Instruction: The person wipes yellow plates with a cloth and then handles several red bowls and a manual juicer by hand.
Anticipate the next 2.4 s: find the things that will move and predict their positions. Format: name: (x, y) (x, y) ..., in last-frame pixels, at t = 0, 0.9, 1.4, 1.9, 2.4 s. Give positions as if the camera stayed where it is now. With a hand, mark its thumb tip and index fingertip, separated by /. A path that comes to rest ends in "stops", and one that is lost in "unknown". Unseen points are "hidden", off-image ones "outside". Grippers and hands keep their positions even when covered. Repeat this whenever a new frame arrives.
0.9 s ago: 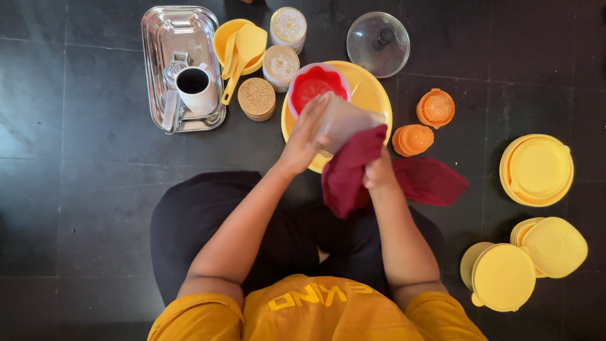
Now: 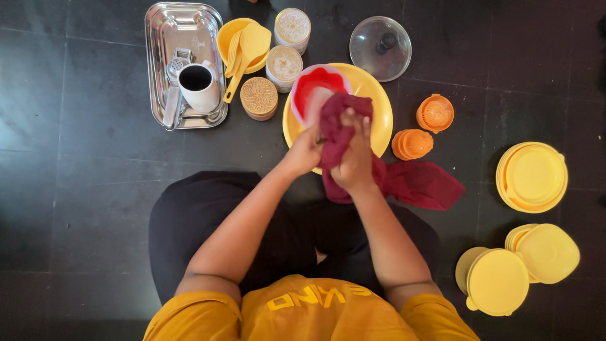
translucent plastic container: (322, 109) (322, 91) (343, 146) (349, 136) hidden
maroon cloth: (365, 156) (367, 165) (389, 174) (397, 159) (405, 160)
stack of orange molds with white rim: (412, 144) (412, 144) (395, 134) (389, 126) (354, 135)
left hand: (335, 143)/(338, 116) (308, 109)/(302, 93) (329, 164)/(342, 150) (357, 151)/(343, 105) (348, 149)/(338, 113)
right hand: (336, 145)/(351, 122) (375, 154)/(367, 137) (394, 130)/(419, 123) (417, 131)/(417, 114) (372, 147)/(369, 130)

